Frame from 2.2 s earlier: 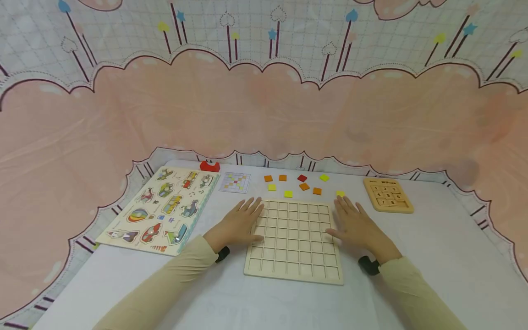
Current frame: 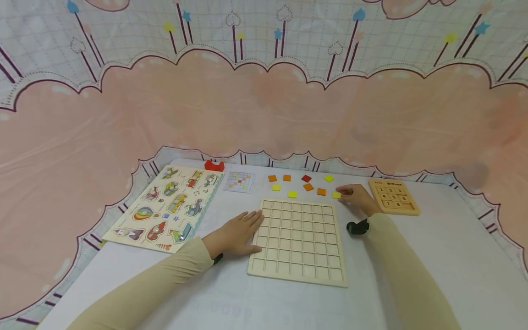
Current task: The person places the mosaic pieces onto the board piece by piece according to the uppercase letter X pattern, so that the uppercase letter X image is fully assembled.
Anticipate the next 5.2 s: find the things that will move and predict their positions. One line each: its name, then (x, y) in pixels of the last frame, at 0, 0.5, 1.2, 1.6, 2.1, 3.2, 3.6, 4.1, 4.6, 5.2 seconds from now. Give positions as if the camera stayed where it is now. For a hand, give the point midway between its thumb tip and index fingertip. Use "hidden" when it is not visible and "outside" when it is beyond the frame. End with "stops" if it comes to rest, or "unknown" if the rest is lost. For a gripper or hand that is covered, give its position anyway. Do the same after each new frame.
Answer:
yellow square mosaic tile: (337, 195) (337, 195) (337, 195) (337, 195) (328, 199) (278, 209) (277, 211) stops
right hand: (331, 195) (332, 195) (332, 196) (332, 196) (322, 200) (274, 210) stops

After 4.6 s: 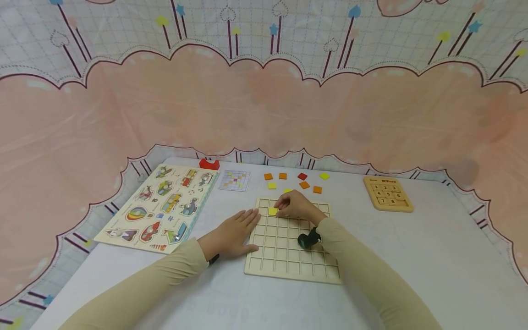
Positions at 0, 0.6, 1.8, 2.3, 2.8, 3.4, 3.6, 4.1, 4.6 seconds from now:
yellow square mosaic tile: (287, 192) (287, 192) (285, 192) (285, 193) (285, 193) (283, 208) (283, 215) (284, 220) (283, 221)
right hand: (270, 213) (270, 212) (282, 194) (281, 194) (281, 195) (280, 211) (280, 217) (280, 222) (280, 223)

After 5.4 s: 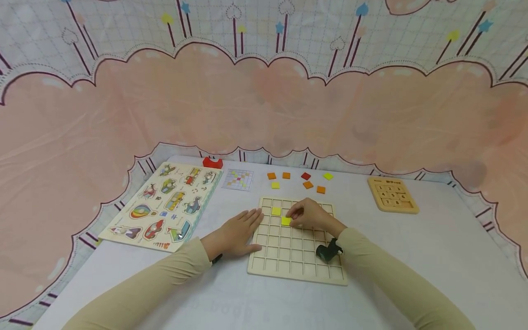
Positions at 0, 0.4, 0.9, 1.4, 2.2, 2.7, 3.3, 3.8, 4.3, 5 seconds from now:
red square mosaic tile: (305, 176) (305, 176) (305, 176) (305, 176) (295, 181) (288, 186) (286, 187) (286, 189) (288, 189) (292, 193)
right hand: (283, 222) (286, 211) (300, 180) (301, 175) (289, 179) (282, 185) (281, 189) (282, 190) (283, 191) (287, 194)

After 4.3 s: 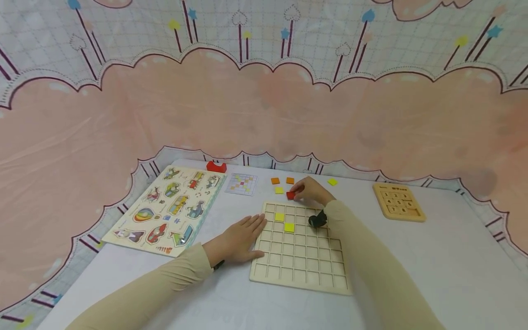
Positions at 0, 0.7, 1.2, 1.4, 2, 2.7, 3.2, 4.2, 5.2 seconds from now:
red square mosaic tile: (291, 194) (295, 199) (303, 210) (306, 217) (301, 235) stops
right hand: (286, 195) (291, 199) (298, 212) (301, 219) (296, 237) (296, 240) (297, 240) (316, 202) (318, 197)

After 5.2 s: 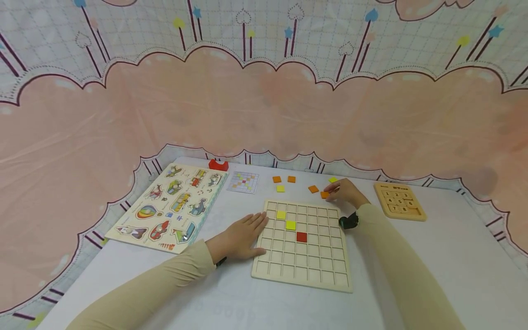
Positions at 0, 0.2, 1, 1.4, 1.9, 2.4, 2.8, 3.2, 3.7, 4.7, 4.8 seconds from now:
orange square mosaic tile: (325, 194) (325, 195) (328, 193) (327, 193) (319, 213) (314, 224) stops
right hand: (319, 196) (319, 196) (323, 195) (321, 195) (314, 215) (310, 227) (309, 228) (309, 229) (308, 228) (312, 189) (311, 188)

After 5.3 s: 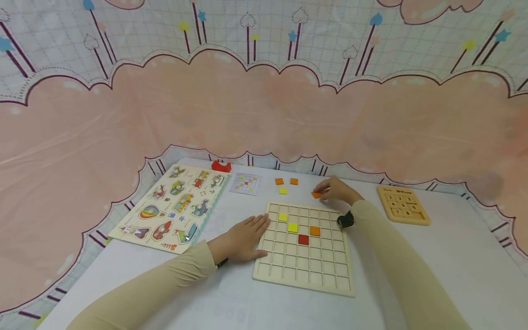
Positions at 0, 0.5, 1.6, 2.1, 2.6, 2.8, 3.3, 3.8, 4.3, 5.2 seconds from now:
orange square mosaic tile: (317, 194) (321, 199) (323, 201) (324, 204) (325, 218) (326, 220) stops
right hand: (310, 196) (316, 200) (317, 202) (317, 206) (320, 219) stops

